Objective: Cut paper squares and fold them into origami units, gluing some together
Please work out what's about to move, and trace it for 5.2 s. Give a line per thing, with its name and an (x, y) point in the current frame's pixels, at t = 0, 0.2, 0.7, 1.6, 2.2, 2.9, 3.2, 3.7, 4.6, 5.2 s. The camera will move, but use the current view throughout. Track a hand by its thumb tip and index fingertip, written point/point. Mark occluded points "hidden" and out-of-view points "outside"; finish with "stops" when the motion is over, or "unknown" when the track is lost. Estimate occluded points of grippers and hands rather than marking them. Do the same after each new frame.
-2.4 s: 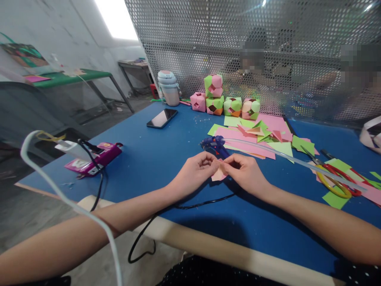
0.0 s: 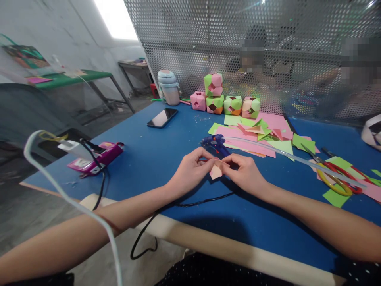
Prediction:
small peach folded paper unit: (216, 171) (217, 172) (210, 159) (203, 156) (204, 158) (216, 153) (227, 150) (226, 151) (226, 151) (233, 151)
blue hot glue gun: (215, 144) (215, 144) (217, 144) (223, 155) (223, 158) (241, 154) (248, 151) (248, 153) (247, 153) (225, 125)
left hand: (217, 159)/(214, 163) (220, 162)/(217, 163) (209, 154)/(208, 155) (205, 150)/(202, 153) (205, 150)/(202, 155) (218, 147)/(214, 151) (228, 144)/(225, 147) (226, 144)/(223, 147) (226, 146)/(223, 148) (235, 146)/(228, 148)
right hand: (222, 165)/(220, 168) (224, 166)/(222, 170) (225, 153)/(228, 144) (223, 163)/(225, 160) (224, 165)/(225, 165) (242, 163)/(244, 160) (250, 159)/(251, 157) (249, 158)/(249, 156) (248, 158)/(249, 157) (222, 128)/(218, 128)

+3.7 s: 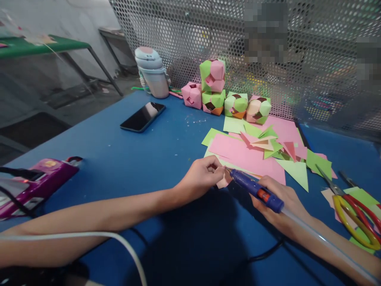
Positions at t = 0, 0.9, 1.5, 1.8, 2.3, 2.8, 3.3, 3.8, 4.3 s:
small peach folded paper unit: (224, 180) (224, 180) (238, 209) (238, 207) (239, 212) (239, 209) (241, 188) (247, 179) (247, 187)
blue hot glue gun: (255, 188) (253, 187) (226, 147) (193, 124) (189, 126) (185, 128) stops
left hand: (225, 170)/(221, 174) (225, 172)/(222, 175) (241, 200)/(230, 200) (241, 198)/(229, 197) (245, 202)/(232, 201) (241, 198)/(229, 199) (245, 177)/(238, 178) (250, 171)/(246, 171) (247, 176)/(246, 177)
right hand: (255, 195)/(256, 193) (255, 196)/(256, 194) (222, 154)/(216, 148) (189, 130)/(191, 129) unknown

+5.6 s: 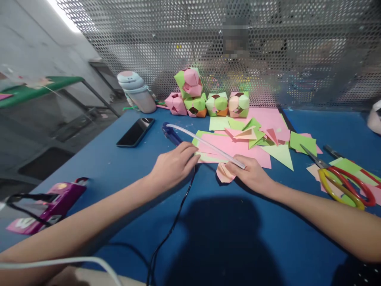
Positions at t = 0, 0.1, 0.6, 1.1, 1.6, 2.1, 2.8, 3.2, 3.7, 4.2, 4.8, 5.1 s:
small peach folded paper unit: (226, 172) (224, 172) (224, 178) (224, 179) (224, 177) (229, 174) (230, 166) (224, 154) (222, 155) (220, 162) hidden hidden
left hand: (200, 157)/(202, 152) (194, 155)/(195, 147) (178, 152)/(180, 152) (175, 152)/(179, 151) (175, 157)/(178, 153) (229, 164)/(228, 170) (229, 157)/(228, 160) (221, 153)/(223, 151) (217, 153)/(224, 149) (217, 153)/(224, 152) (220, 153)/(221, 140) (227, 164)/(227, 158)
right hand: (228, 166)/(232, 171) (227, 166)/(231, 172) (227, 169)/(229, 175) (226, 170)/(228, 176) (227, 169)/(229, 174) (232, 165)/(233, 170) (236, 157)/(235, 162) (248, 146)/(245, 147) (251, 155)/(251, 158) (268, 155)/(265, 156) (255, 172)/(251, 156) (257, 163)/(255, 156)

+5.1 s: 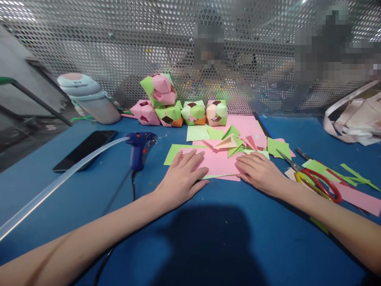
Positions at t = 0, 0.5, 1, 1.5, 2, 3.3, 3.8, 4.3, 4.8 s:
pink paper square: (257, 142) (257, 142) (259, 142) (257, 136) (235, 166) (234, 189) (236, 190) stops
left hand: (206, 180)/(207, 172) (203, 176)/(208, 174) (223, 209)/(231, 208) (231, 189)/(238, 190) (224, 169)/(221, 157) (223, 188)/(234, 182) (225, 184)/(230, 185) (222, 182)/(226, 183) (220, 184)/(224, 186)
right hand: (239, 175)/(236, 166) (243, 171)/(240, 166) (267, 140)/(264, 135) (267, 140)/(265, 143) (241, 175)/(243, 181) (239, 185)/(234, 178) (240, 184)/(237, 182) (246, 182)/(242, 185) (248, 189)/(243, 194)

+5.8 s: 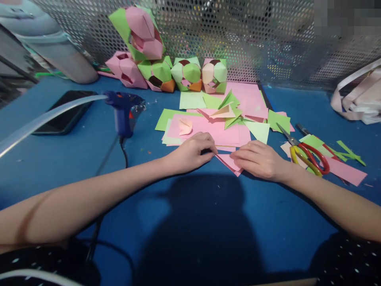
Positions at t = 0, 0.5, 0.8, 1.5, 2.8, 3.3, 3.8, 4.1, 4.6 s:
left hand: (215, 153)/(218, 156) (217, 155)/(219, 157) (217, 155)/(221, 156) (217, 155)/(224, 157) (217, 155)/(224, 158) (220, 154)/(222, 155) (223, 153)/(221, 157) (223, 153)/(220, 157) (220, 154)/(220, 157)
right hand: (242, 166)/(235, 167) (244, 167)/(236, 166) (243, 168)/(238, 168) (244, 171)/(239, 170) (244, 172)/(239, 171) (248, 177)/(239, 173) (249, 177)/(239, 172) stops

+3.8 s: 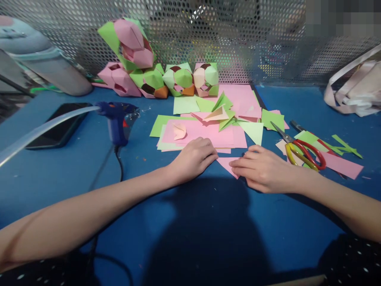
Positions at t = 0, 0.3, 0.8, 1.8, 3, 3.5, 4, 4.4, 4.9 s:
pink paper square: (230, 165) (230, 165) (230, 164) (234, 166) (236, 164) (230, 160) (232, 159) (232, 156) (230, 162)
left hand: (218, 155)/(216, 159) (218, 155)/(215, 159) (215, 156)/(215, 159) (236, 205)/(235, 168) (227, 184)/(224, 162) (222, 163)/(223, 164) (221, 159)/(220, 156) (223, 152)/(218, 152) (215, 156)/(225, 153)
right hand: (245, 178)/(235, 173) (245, 177)/(233, 173) (247, 178)/(235, 175) (249, 182)/(233, 175) (266, 168)/(259, 166) (242, 162)/(236, 151) (242, 160)/(238, 134) (243, 156)/(240, 131) (243, 159)/(229, 144)

